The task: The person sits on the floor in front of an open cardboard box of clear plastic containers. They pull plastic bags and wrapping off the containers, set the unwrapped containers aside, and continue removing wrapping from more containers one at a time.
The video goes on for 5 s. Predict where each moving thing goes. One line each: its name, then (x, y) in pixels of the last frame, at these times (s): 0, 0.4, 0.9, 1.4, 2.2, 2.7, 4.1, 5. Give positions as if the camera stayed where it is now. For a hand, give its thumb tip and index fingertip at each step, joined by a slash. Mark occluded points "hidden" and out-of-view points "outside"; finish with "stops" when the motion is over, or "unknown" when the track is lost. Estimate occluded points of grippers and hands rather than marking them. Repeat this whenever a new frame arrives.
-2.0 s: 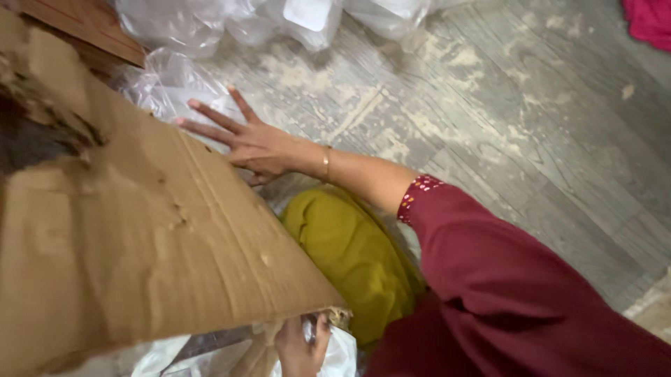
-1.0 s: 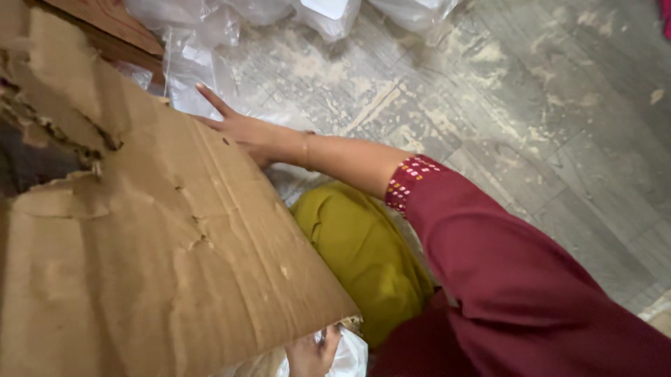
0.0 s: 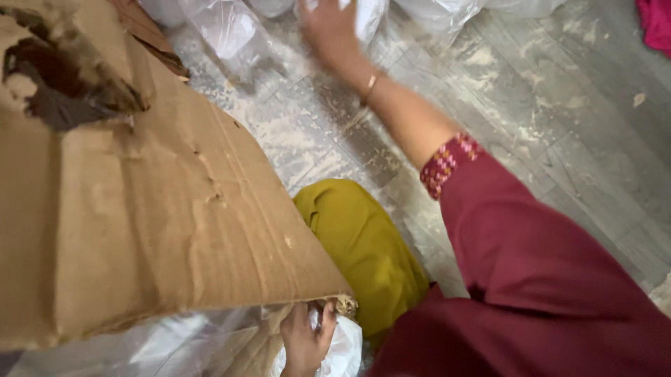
large cardboard box: (157, 199) (149, 222) (129, 233) (141, 235) (159, 240) (148, 237) outside outside
bunch of thin plastic bags: (338, 351) (333, 352) (336, 353) (338, 353) (338, 364) (342, 353) (323, 362) outside
bagged clear container: hidden hidden (161, 115) (192, 56) (223, 65) (223, 65) hidden hidden
left hand: (331, 306)/(318, 301) (332, 315)/(319, 306) (324, 320)/(310, 309) (335, 331)/(319, 317) (335, 329)/(316, 311) (325, 321)/(312, 296) (267, 344)/(246, 320) outside

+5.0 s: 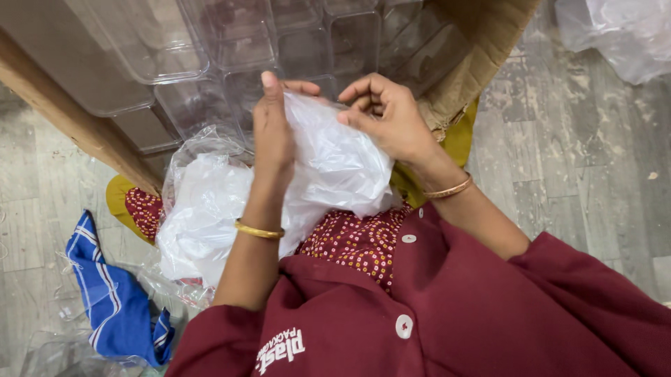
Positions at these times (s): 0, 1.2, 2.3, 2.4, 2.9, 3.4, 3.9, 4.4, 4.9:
bunch of thin plastic bags: (335, 157) (328, 166) (335, 159) (327, 170) (349, 118) (366, 130) (358, 151) (371, 145) (369, 153)
clear plastic container: hidden (314, 95) (379, 140) (372, 156) (541, 85) (532, 9) stops
clear plastic container: (430, 58) (430, 58) (430, 58) (430, 58) (430, 58) (430, 58) (427, 52) (362, 70) (362, 70)
left hand: (268, 75)/(313, 91) (297, 139)/(298, 103) (347, 25)/(345, 13) (357, 32)/(356, 23) (321, 19)/(334, 30) (334, 36)/(363, 57) (329, 68)/(352, 89) (332, 68)/(363, 91) (361, 91)/(359, 99)
right hand: (339, 118)/(342, 99) (353, 115)/(334, 88) (393, 58)/(370, 69) (396, 77)/(372, 89) (582, 102)/(566, 98) (430, 56)/(453, 15) (425, 62)/(465, 26) (413, 70)/(409, 52) (392, 95)/(392, 92)

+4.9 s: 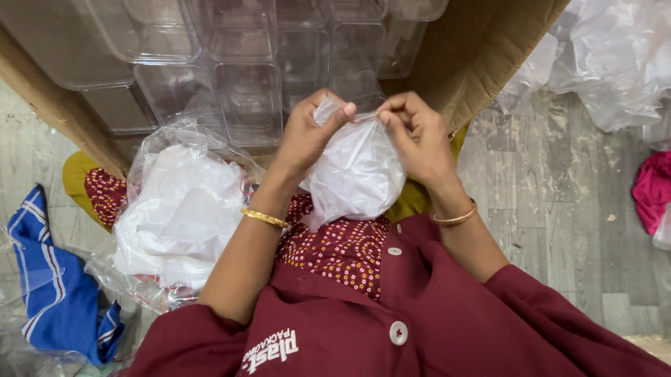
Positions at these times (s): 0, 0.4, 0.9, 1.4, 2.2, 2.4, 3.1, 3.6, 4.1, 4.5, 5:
bunch of thin plastic bags: (354, 170) (354, 169) (351, 182) (365, 177) (340, 170) (307, 141) (372, 142) (370, 156) (354, 180) (352, 164) (364, 179)
clear plastic container: (356, 89) (356, 89) (356, 89) (368, 99) (419, 137) (383, 180) (524, 99) (538, 87) stops
clear plastic container: hidden hidden hidden hidden hidden hidden hidden hidden (356, 96) (354, 102) (380, 143)
left hand: (354, 108)/(350, 114) (347, 110)/(351, 110) (346, 124)/(337, 129) (336, 85)/(341, 72) (386, 64)/(381, 57) (398, 71)/(389, 67) (337, 52)/(367, 73) (363, 76)/(377, 75) (318, 111)/(321, 121) (325, 100)/(332, 67) (360, 123)/(377, 112)
right hand: (384, 116)/(384, 112) (385, 106)/(386, 103) (431, 119)/(429, 117) (397, 74)/(398, 67) (432, 67)/(408, 66) (431, 108)/(385, 116) (550, 89)/(558, 84) (399, 96)/(395, 92) (432, 110)/(418, 131) (387, 93)/(385, 86) (429, 113)/(420, 112)

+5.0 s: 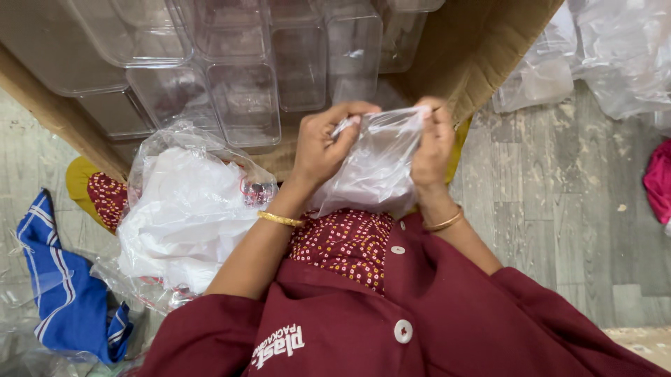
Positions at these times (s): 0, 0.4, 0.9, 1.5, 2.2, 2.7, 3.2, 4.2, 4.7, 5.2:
bunch of thin plastic bags: (362, 178) (349, 163) (336, 170) (363, 164) (365, 157) (364, 159) (327, 148) (328, 112) (329, 92) (359, 113)
clear plastic container: (377, 141) (376, 95) (369, 161) (534, 153) (562, 128) stops
clear plastic container: hidden hidden hidden (354, 44) (354, 44) (354, 44) (360, 54) (439, 55) (400, 161) (583, 107)
left hand: (356, 121)/(373, 110) (340, 65)/(340, 35) (403, 52)/(407, 50) (363, 76)/(374, 78) (344, 64)/(371, 82) (356, 82)/(362, 95) (326, 52)/(325, 6) unknown
right hand: (428, 108)/(419, 107) (396, 46)/(396, 47) (442, 91)/(425, 102) (603, 139)/(603, 140) (395, 121)/(398, 92) (395, 86)/(388, 85) (393, 31)/(385, 10) outside (466, 105)/(431, 89) (636, 118)/(620, 113)

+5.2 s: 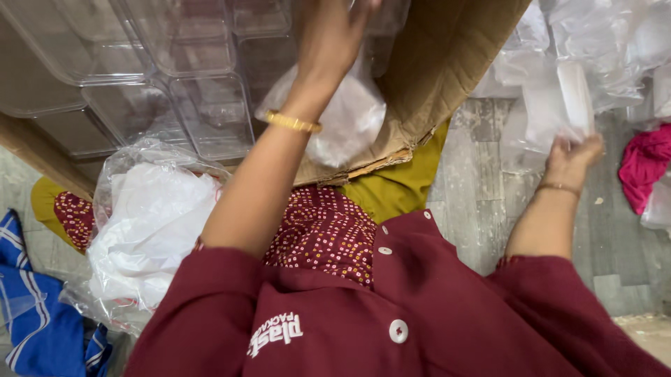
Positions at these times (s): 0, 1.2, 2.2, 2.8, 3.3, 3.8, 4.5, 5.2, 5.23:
bunch of thin plastic bags: (335, 120) (338, 156) (337, 171) (345, 166) (343, 149) (348, 166) (348, 168) (316, 175) (317, 177)
clear plastic container: (556, 105) (553, 68) (553, 68) (553, 68) (553, 68) (553, 68) hidden hidden hidden
clear plastic container: hidden (327, 68) (327, 68) (374, 89) (379, 62) (439, 164) (550, 63) stops
left hand: (372, 1)/outside (339, 81)/(347, 92) (317, 99)/(310, 95) (350, 64)/(351, 50) (344, 32)/(340, 26) (389, 66)/(391, 63) (361, 88)/(368, 90) (310, 86)/(326, 99) (312, 87)/(328, 100)
right hand: (605, 113)/(590, 109) (362, 106)/(363, 96) (377, 83)/(371, 79) (418, 76)/(422, 50) (405, 46)/(397, 32) (523, 109)/(492, 89) (533, 52)/(563, 40) (372, 71)/(419, 40) (363, 78)/(408, 43)

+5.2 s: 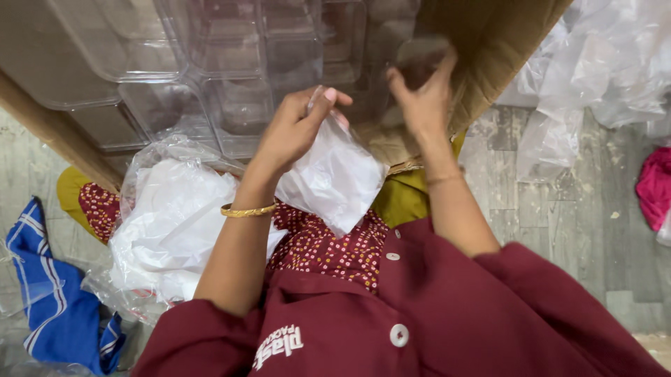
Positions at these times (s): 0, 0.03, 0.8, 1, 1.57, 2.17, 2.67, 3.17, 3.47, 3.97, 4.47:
bunch of thin plastic bags: (333, 178) (334, 180) (278, 202) (267, 209) (295, 215) (295, 214) (294, 216) (208, 233) (23, 306) (28, 297) (201, 207)
clear plastic container: (414, 79) (408, 87) (344, 111) stops
clear plastic container: hidden hidden (444, 33) (451, 73) (334, 125) (342, 130) (338, 124) (224, 128) (22, 196) hidden hidden
clear plastic container: hidden hidden hidden hidden hidden hidden (457, 13) (405, 88) (403, 86) (413, 97) (424, 95)
left hand: (334, 90)/(347, 103) (335, 90)/(349, 104) (297, 112)/(313, 107) (276, 118)/(289, 117) (341, 159)/(314, 87) (335, 157)/(312, 83) (335, 155)/(312, 80) (214, 161)/(163, 63) (84, 239)/(45, 198) (64, 229)/(40, 204) (308, 146)/(291, 90)
right hand: (392, 76)/(442, 48) (383, 83)/(431, 51) (416, 37)/(460, 11) (426, 73)/(479, 39) (395, 107)/(408, 65) (439, 15)/(448, 2) outside (381, 106)/(420, 49) (385, 108)/(421, 42) (409, 101)/(426, 49) (405, 115)/(457, 35)

